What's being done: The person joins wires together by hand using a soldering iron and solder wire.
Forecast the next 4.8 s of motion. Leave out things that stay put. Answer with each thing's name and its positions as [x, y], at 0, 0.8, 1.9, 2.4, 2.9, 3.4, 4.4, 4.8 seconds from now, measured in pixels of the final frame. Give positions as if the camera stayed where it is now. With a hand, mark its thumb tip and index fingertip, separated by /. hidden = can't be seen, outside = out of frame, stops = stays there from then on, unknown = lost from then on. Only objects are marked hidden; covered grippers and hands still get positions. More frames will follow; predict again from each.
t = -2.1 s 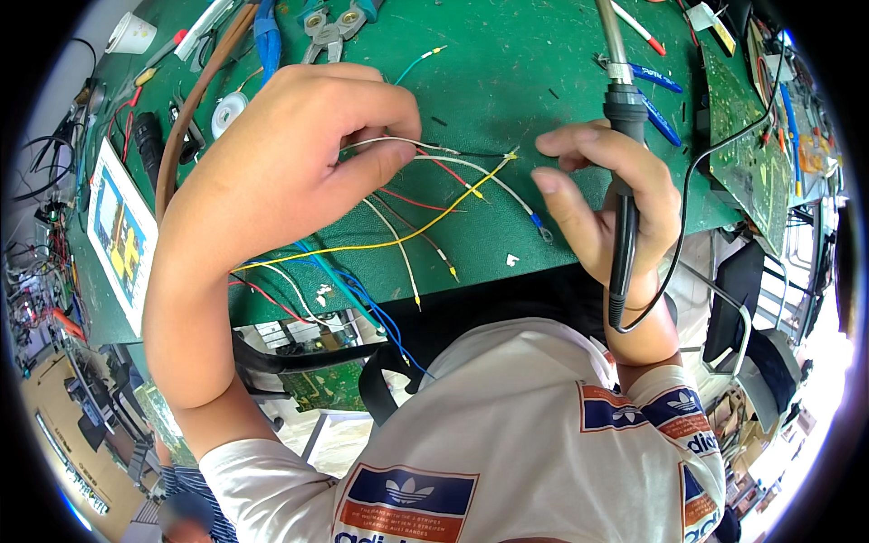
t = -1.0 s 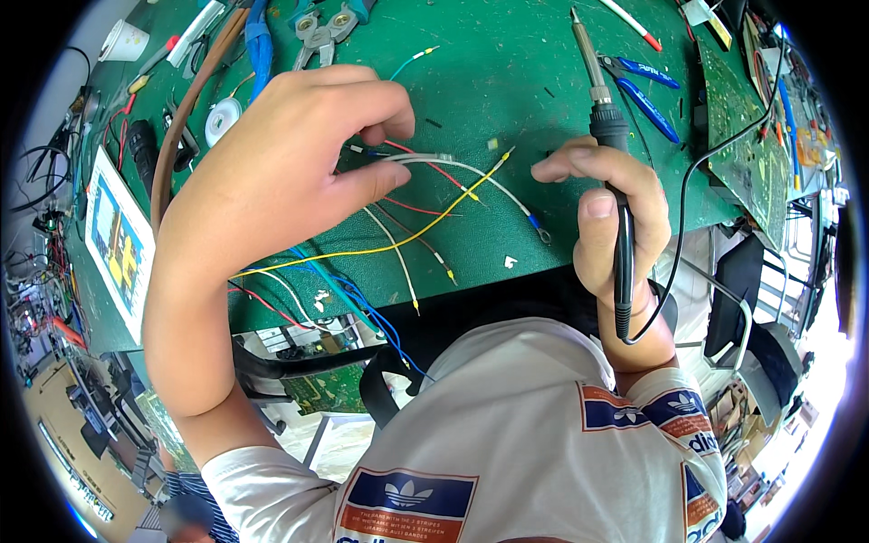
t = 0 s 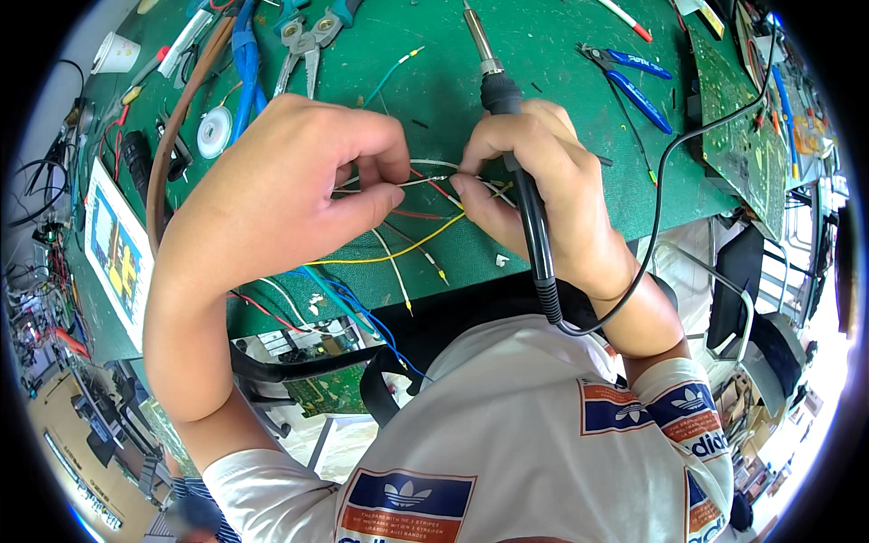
soldering iron with black handle: [505, 109] [630, 131] [599, 232] [611, 222] [603, 217] [555, 255] [524, 267] [519, 263]
thin silver solder wire: [383, 103] [368, 80] [414, 152] [379, 141] [393, 131] [382, 150] stops
short black wire with yellow ferrule: [468, 178] [462, 156] hidden hidden hidden hidden hidden hidden
thin white wire with stripped end: [411, 182] [400, 155] [411, 176] stops
left hand: [385, 197]/[386, 177] [369, 171]/[381, 142] [313, 225]/[310, 158] [271, 199]/[267, 142] [304, 95]/[287, 93] [333, 115]/[312, 121] [326, 121]/[309, 120] [332, 127]/[318, 124]
right hand: [474, 178]/[477, 151] [634, 208]/[616, 98] [604, 255]/[624, 223] [624, 244]/[636, 212] [629, 249]/[626, 211] [553, 287]/[580, 255] [517, 293]/[548, 272] [514, 286]/[543, 266]

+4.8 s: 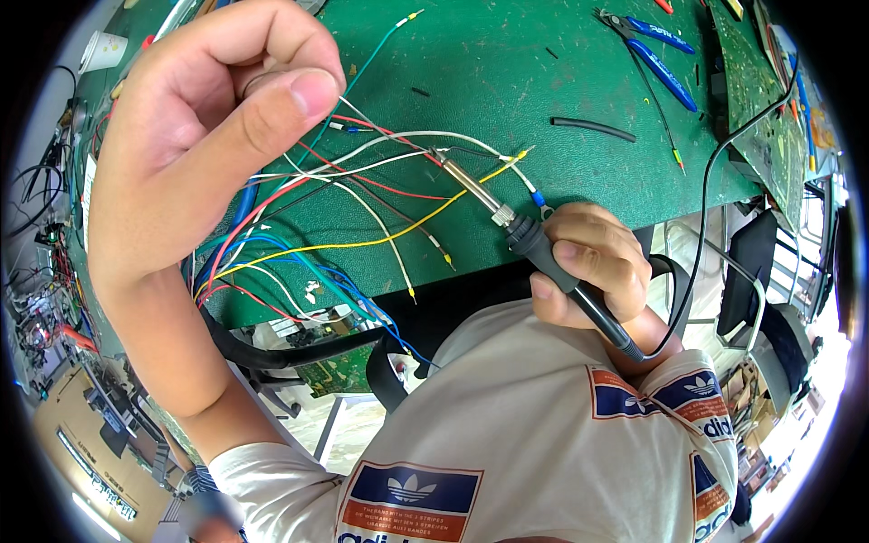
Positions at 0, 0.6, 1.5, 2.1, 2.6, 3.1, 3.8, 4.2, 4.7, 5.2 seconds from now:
soldering iron with black handle: [534, 244] [536, 243] [536, 241] [537, 241] [539, 242] [538, 243] [540, 246] [541, 246] [543, 247] [561, 248]
left hand: [316, 94]/[303, 94] [352, 97]/[334, 93] [350, 95]/[335, 98] [342, 95]/[334, 94] [341, 95]/[330, 96] [336, 96]/[323, 96] stops
right hand: [528, 269]/[560, 248] [530, 268]/[564, 247] [529, 266]/[561, 244] [533, 266]/[563, 243] [535, 268]/[567, 242] [537, 269]/[566, 246] [540, 270]/[568, 249] [543, 272]/[568, 249] [545, 272]/[571, 253] [558, 279]/[592, 253]

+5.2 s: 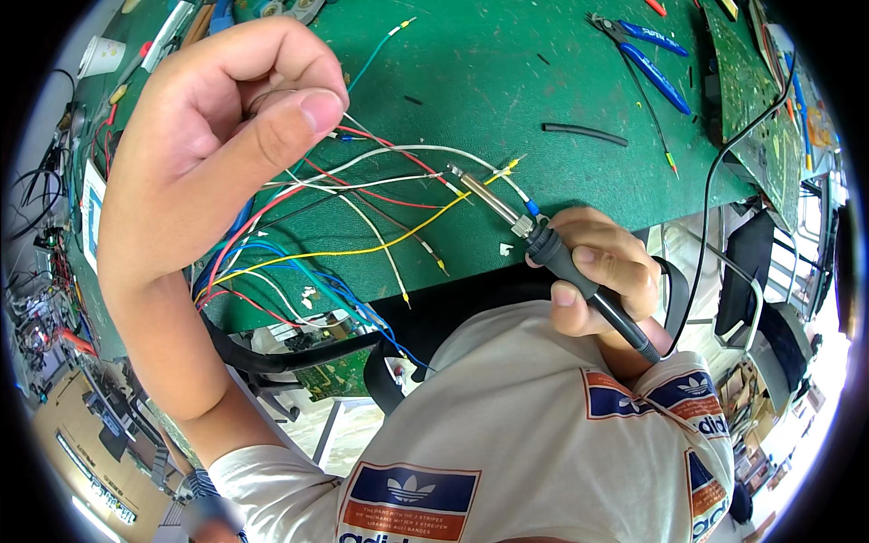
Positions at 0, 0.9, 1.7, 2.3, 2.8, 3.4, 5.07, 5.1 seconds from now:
soldering iron with black handle: [553, 252] [544, 255] [544, 255] [554, 252] [569, 248] [657, 169] [668, 2] outside
thin silver solder wire: [375, 137] [383, 145] [382, 146] [378, 129] [358, 60] hidden hidden hidden
thin white wire with stripped end: [383, 181] [383, 181] [383, 181] [383, 181] [383, 181] [416, 177] [346, 91] [348, 96]
left hand: [331, 112]/[319, 115] [328, 117]/[317, 119] [327, 116]/[316, 118] [323, 107]/[315, 105] [286, 95]/[333, 84] [376, 200]/[392, 155] [324, 114]/[321, 119] [325, 116]/[323, 120]
right hand: [550, 282]/[583, 257] [544, 279]/[572, 257] [543, 281]/[571, 259] [549, 282]/[584, 258] [559, 286]/[599, 255] [591, 217]/[600, 205] [518, 88]/[593, 39] [511, 87]/[581, 40]

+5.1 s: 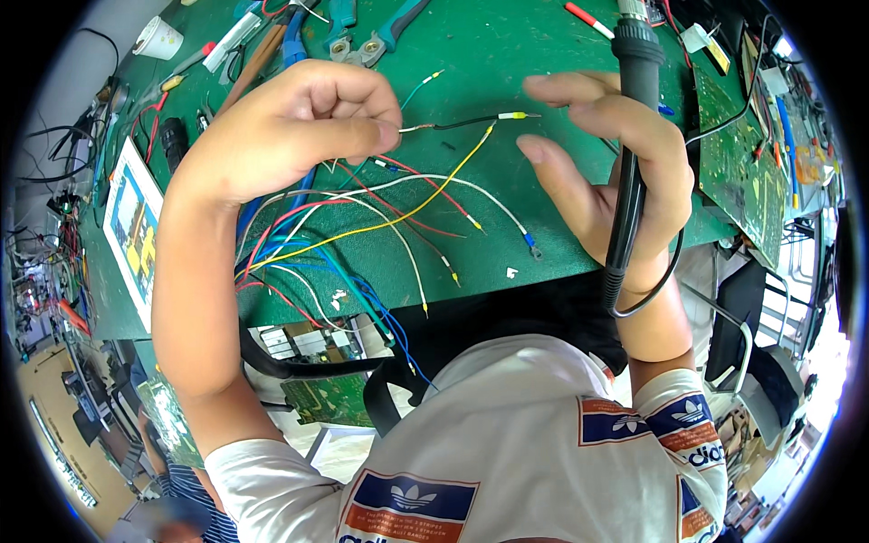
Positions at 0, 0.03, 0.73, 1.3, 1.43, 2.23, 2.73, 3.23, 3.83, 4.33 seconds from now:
soldering iron with black handle: [638, 79] [626, 74] [555, 83] [572, 77] [569, 77] [570, 80] [547, 82] [572, 133] [548, 166] [609, 187]
thin silver solder wire: hidden hidden [366, 152] [355, 115] [359, 111] [403, 113] [385, 141] [369, 168] [372, 139] [374, 117]
short black wire with yellow ferrule: [472, 122] [475, 128] [462, 152] [476, 137] [475, 139] [477, 140] [483, 154] [490, 190] [481, 210] [482, 197]
thin white wire with stripped end: [410, 129] [411, 133] [402, 173] [407, 138] [403, 135] [416, 136] [425, 174] [430, 201] [425, 199] [429, 192]
left hand: [384, 143]/[379, 147] [385, 145]/[381, 148] [389, 199]/[389, 183] [376, 161]/[377, 140] [374, 148]/[375, 135] [373, 169]/[382, 148] [380, 194]/[382, 177] [390, 210]/[389, 205] [401, 194]/[400, 196] [399, 187]/[397, 189]
right hand: [529, 142]/[581, 111] [524, 141]/[573, 111] [501, 144]/[509, 129] [517, 135]/[540, 122] [517, 139]/[539, 123] [518, 144]/[530, 129] [517, 150]/[520, 129] [526, 187]/[533, 178] [517, 219]/[519, 209] [652, 307]/[616, 185]

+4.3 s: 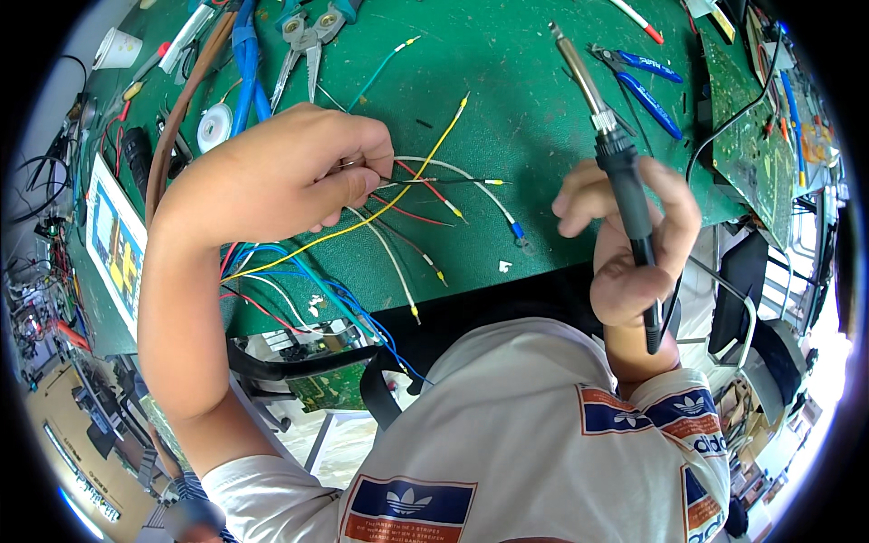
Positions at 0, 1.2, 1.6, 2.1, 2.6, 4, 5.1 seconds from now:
soldering iron with black handle: [621, 170] [562, 266] [577, 269] [596, 259] [582, 270] [565, 198] [563, 192]
thin silver solder wire: [333, 100] [335, 102] [324, 148] [330, 148] [358, 114] [313, 133] [316, 135]
short black wire with yellow ferrule: [467, 181] [473, 208] [481, 220] [481, 220] [476, 209] [473, 124] [464, 113]
thin white wire with stripped end: [405, 181] [401, 202] [398, 208] [398, 208] [404, 197] [394, 142] [395, 143]
left hand: [369, 178]/[367, 180] [357, 199]/[369, 178] [373, 168]/[372, 165] [354, 174]/[370, 171] [366, 207]/[368, 188] [357, 162]/[339, 163] [355, 167]/[341, 166]
right hand: [669, 316]/[628, 167] [547, 300]/[582, 267] [562, 304]/[602, 267] [583, 297]/[619, 261] [572, 302]/[607, 266] [574, 214]/[585, 187] [571, 214]/[584, 180]

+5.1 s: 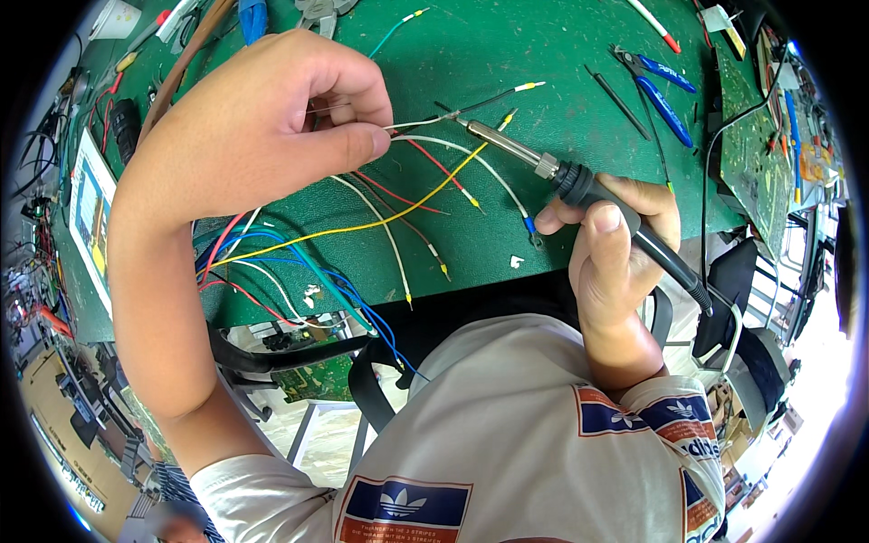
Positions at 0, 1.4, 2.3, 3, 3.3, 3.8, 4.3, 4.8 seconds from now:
soldering iron with black handle: [585, 190] [588, 186] [584, 184] [619, 218] [680, 181] [659, 108] [623, 99] [629, 81]
thin silver solder wire: [326, 109] [334, 114] [333, 118] [335, 111] [345, 119] [340, 117] [350, 104] [361, 91]
short black wire with yellow ferrule: [492, 99] [491, 89] [489, 87] [496, 113] [502, 151] [513, 158] [503, 154] [500, 142]
thin white wire with stripped end: [414, 124] [417, 126] [418, 129] [414, 128] [419, 153] [415, 154] [400, 157] [422, 148]
left hand: [367, 146]/[350, 144] [371, 152]/[357, 148] [371, 157]/[357, 150] [370, 150]/[359, 144] [371, 169]/[368, 155] [359, 178]/[358, 156] [354, 162]/[371, 125] [347, 196]/[348, 164]
right hand: [592, 213]/[605, 180] [606, 205]/[605, 176] [602, 208]/[602, 179] [639, 250]/[641, 205] [693, 225]/[700, 166] [559, 178]/[606, 127] [541, 160]/[571, 128] [540, 145]/[575, 93]

